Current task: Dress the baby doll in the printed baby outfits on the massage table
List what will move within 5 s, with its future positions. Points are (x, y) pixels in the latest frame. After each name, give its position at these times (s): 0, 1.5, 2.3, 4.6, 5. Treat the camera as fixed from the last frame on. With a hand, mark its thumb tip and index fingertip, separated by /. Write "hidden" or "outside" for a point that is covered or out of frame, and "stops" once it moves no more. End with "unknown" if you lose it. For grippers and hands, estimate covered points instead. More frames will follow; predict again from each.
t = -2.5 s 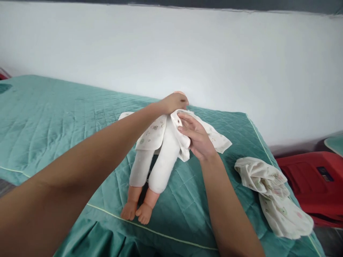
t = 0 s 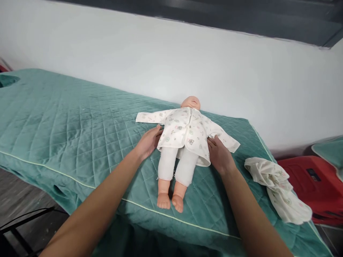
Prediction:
printed white baby jacket: (185, 131) (188, 123) (198, 119) (158, 129) (158, 129)
printed white baby pants: (278, 188) (278, 188) (278, 188) (196, 143) (200, 148)
baby doll: (182, 143) (188, 132) stops
left hand: (162, 125)/(167, 128) (142, 109)/(140, 103) (179, 125)/(181, 124) (148, 131)/(155, 134) (195, 181)/(185, 126)
right hand: (214, 135)/(205, 136) (239, 126)/(246, 120) (217, 129)/(217, 135) (260, 125)/(264, 134) (244, 124)/(232, 138)

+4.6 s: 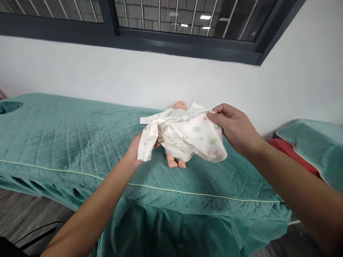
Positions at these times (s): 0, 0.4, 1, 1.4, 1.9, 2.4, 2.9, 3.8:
printed white baby pants: (185, 134) (188, 137) (164, 134) (177, 125) (185, 124) (169, 150) (172, 149) (178, 151)
left hand: (152, 128)/(157, 130) (183, 144)/(174, 119) (167, 118)/(165, 114) (136, 136)/(129, 128) (191, 96)/(182, 95) (189, 97)/(184, 104) (181, 120)/(183, 121) (182, 140)/(183, 140)
right hand: (207, 113)/(213, 118) (199, 113)/(197, 121) (181, 136)/(175, 136) (203, 97)/(211, 93) (207, 63)/(218, 67) (182, 131)/(180, 131) (182, 137)/(178, 140) (195, 120)/(186, 118)

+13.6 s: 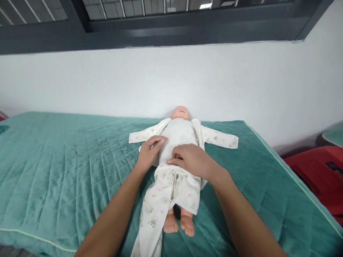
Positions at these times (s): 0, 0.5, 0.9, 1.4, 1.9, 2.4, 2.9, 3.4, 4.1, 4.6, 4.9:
printed white baby pants: (170, 193) (169, 191) (167, 189) (166, 188) (168, 187) (166, 189) (168, 182) (165, 182) (171, 186) (176, 201) (178, 210)
left hand: (165, 141)/(167, 142) (171, 168)/(171, 169) (171, 167)/(170, 152) (161, 162)/(160, 157) (161, 155)/(164, 159) (161, 161)/(161, 159) (169, 172)/(171, 162) (161, 163)/(160, 161) (159, 162)/(164, 159) (161, 203)/(170, 193) (162, 233)/(168, 214)
right hand: (168, 159)/(175, 159) (169, 158)/(174, 153) (167, 157)/(169, 151) (164, 165)/(166, 159) (168, 155)/(167, 156) (161, 171)/(161, 169) (167, 159)/(166, 158) (163, 177)/(159, 169) (165, 176)/(157, 165) (167, 183)/(167, 180) (174, 185)/(170, 188)

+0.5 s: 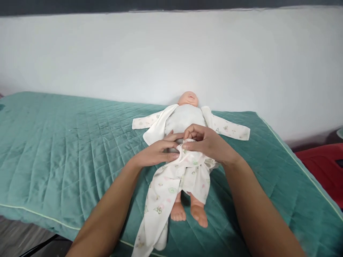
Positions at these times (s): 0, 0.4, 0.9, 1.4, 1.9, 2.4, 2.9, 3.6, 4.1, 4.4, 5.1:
printed white baby pants: (176, 180) (173, 178) (173, 177) (174, 175) (173, 177) (175, 171) (172, 171) (179, 176) (184, 191) (186, 200) (181, 198)
left hand: (181, 156)/(180, 157) (181, 156)/(179, 140) (171, 150)/(169, 145) (171, 142)/(172, 147) (171, 149)/(169, 147) (179, 160)/(179, 151) (170, 150)/(168, 148) (169, 150)/(173, 147) (173, 193)/(181, 182) (174, 223)/(177, 203) (160, 200)/(158, 207)
right hand: (181, 145)/(185, 141) (177, 145)/(180, 138) (175, 153)/(175, 147) (179, 143)/(176, 144) (171, 159)/(169, 157) (178, 147)/(176, 146) (173, 165)/(167, 157) (176, 165)/(166, 153) (176, 172)/(175, 169) (183, 175)/(178, 177) (173, 187)/(184, 178)

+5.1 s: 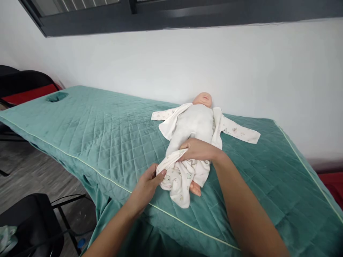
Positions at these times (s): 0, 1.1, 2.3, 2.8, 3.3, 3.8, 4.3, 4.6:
printed white baby jacket: (172, 121) (172, 121) (177, 115) (173, 116) (220, 127) (221, 126) (217, 122) (217, 122)
printed white baby pants: (182, 174) (184, 154) (187, 155) (187, 155) (187, 155) (187, 155) (185, 159) (185, 155)
left hand: (166, 168)/(164, 175) (176, 127)/(177, 127) (175, 116)/(172, 120) (164, 118)/(161, 120) (173, 130)/(172, 133) (180, 123)/(177, 127) (180, 137)/(180, 137) (184, 127)/(180, 129)
right hand: (177, 160)/(187, 158) (184, 142)/(185, 145) (216, 115)/(215, 119) (216, 122)/(218, 130) (222, 127)/(226, 130) (227, 126)/(229, 128) (183, 140)/(192, 142) (183, 137)/(198, 138)

